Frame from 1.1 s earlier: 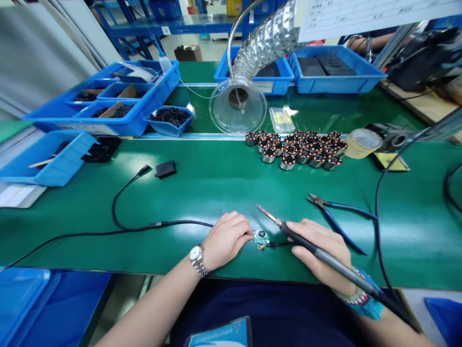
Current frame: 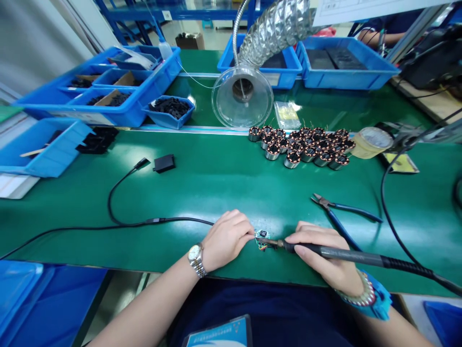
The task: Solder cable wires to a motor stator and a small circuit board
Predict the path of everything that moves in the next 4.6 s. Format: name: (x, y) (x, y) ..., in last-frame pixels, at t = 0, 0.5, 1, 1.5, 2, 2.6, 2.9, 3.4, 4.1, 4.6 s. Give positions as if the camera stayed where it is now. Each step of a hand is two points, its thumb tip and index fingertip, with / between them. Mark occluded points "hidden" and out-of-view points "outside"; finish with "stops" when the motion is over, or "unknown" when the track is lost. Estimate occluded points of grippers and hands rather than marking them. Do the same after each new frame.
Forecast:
soldering iron with grey handle: (330, 252) (331, 252) (334, 249) (289, 252) (290, 255) (290, 257) (292, 252) (276, 244) (272, 246) (271, 246)
left hand: (255, 235)/(252, 238) (255, 235)/(252, 238) (255, 235)/(252, 238) (252, 236)/(253, 235) (256, 231)/(255, 236) (246, 235)/(251, 232) (246, 233)/(249, 234) (245, 234)/(249, 234) stops
right hand: (297, 247)/(286, 244) (297, 246)/(287, 243) (306, 243)/(296, 238) (273, 250)/(264, 238) (276, 251)/(265, 238) (276, 250)/(266, 239) (275, 242)/(266, 231) (263, 234)/(256, 226) (261, 235)/(253, 223) (259, 236)/(252, 223)

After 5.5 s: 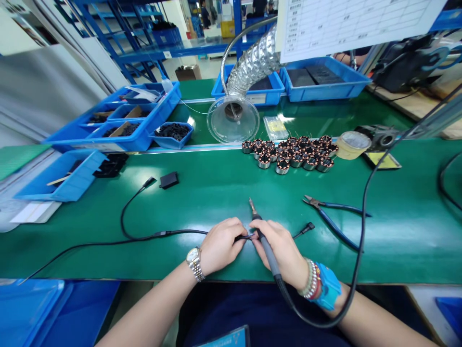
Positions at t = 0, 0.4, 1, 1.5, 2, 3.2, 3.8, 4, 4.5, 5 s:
soldering iron with grey handle: (266, 247) (266, 247) (267, 247) (271, 247) (279, 255) (315, 256) (314, 254) (314, 253) (315, 254) (315, 249)
left hand: (243, 237)/(249, 239) (245, 241)/(247, 243) (248, 238)/(250, 240) (248, 238)/(251, 241) (252, 243)/(253, 247) stops
right hand: (257, 238)/(248, 227) (257, 240)/(247, 227) (255, 240)/(248, 227) (256, 241)/(250, 227) (267, 249)/(259, 234) (297, 254)/(286, 239) (289, 252)/(279, 246) (289, 252)/(280, 246) (290, 252)/(280, 245) (296, 246)/(287, 233)

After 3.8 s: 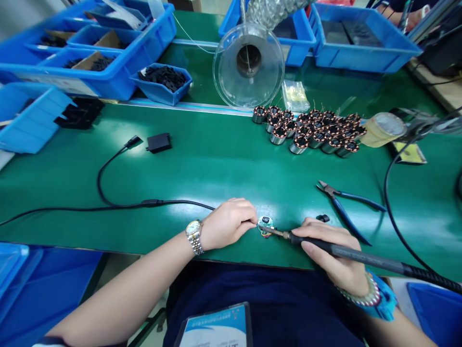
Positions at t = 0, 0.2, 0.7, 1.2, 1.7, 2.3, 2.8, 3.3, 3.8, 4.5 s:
soldering iron with grey handle: (338, 250) (337, 249) (338, 249) (340, 244) (296, 244) (297, 243) (343, 247) (342, 245) (341, 245) (349, 248)
long black branched cable: (151, 203) (151, 203) (152, 202) (152, 202) (154, 205) (153, 213) (151, 212) stops
right hand: (303, 243)/(293, 235) (303, 243)/(294, 235) (303, 242)/(295, 234) (312, 237)/(306, 222) (277, 238)/(268, 222) (279, 236)/(269, 223) (311, 238)/(304, 222) (303, 241)/(293, 236) (302, 241)/(291, 236) (309, 240)/(297, 237)

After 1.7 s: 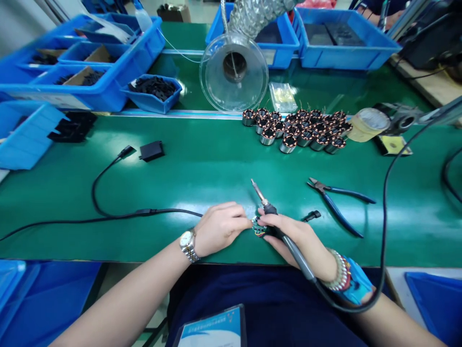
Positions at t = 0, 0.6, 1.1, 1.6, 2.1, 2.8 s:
soldering iron with grey handle: (287, 241) (288, 240) (328, 240) (328, 239) (327, 239) (334, 241)
long black branched cable: (147, 212) (146, 220) (144, 219) stops
right hand: (269, 237)/(260, 222) (271, 235)/(261, 222) (299, 235)/(291, 219) (293, 237)/(282, 233) (292, 237)/(281, 234) (297, 236)/(286, 234)

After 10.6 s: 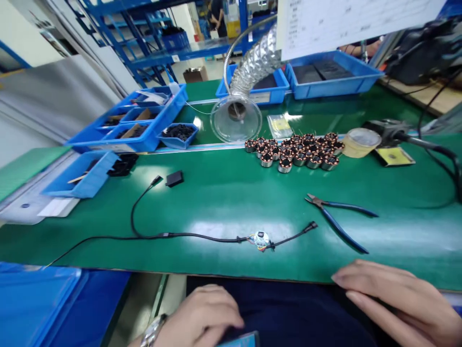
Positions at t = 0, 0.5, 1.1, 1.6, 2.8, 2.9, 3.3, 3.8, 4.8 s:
small round green circuit board with short black lead: (261, 239) (261, 239) (261, 240) (260, 230) (254, 202) (254, 203) (255, 201) (256, 202) (263, 205)
long black branched cable: (165, 235) (165, 235) (166, 235) (168, 239) (175, 219) (175, 218) (177, 219) (176, 221) (170, 228)
left hand: (230, 321)/(249, 334) (252, 294)/(264, 291) (247, 240)/(248, 242) (246, 241)/(247, 236) (245, 207)/(244, 215) (245, 207)/(244, 215) (247, 207)/(246, 214) (249, 211)/(249, 213) (230, 196)/(231, 189)
right hand: (356, 303)/(339, 286) (306, 270)/(293, 263) (279, 249)/(273, 247) (287, 243)/(279, 239) (281, 217)/(275, 212) stops

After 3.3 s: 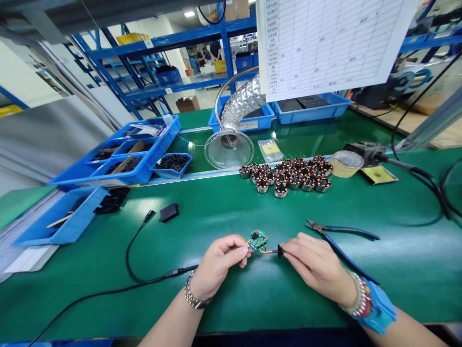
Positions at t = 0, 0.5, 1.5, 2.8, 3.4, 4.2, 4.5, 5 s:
small round green circuit board with short black lead: (258, 240) (259, 240) (266, 241) (268, 265) (266, 263) (264, 261) stops
long black branched cable: (176, 272) (175, 274) (167, 280) (158, 329) (168, 284) (171, 273) stops
small black plastic housing: (169, 212) (169, 212) (169, 212) (261, 272) (265, 260) stops
left hand: (249, 248)/(249, 255) (252, 251)/(252, 252) (230, 232)/(231, 222) (247, 273)/(250, 268) (251, 265)/(250, 269) (254, 273)/(257, 273) stops
right hand: (288, 254)/(281, 250) (288, 253)/(281, 250) (286, 253)/(280, 249) (297, 278)/(291, 274) (284, 264)/(280, 263) (281, 263)/(277, 260) (281, 262)/(278, 265) (276, 261)/(275, 261)

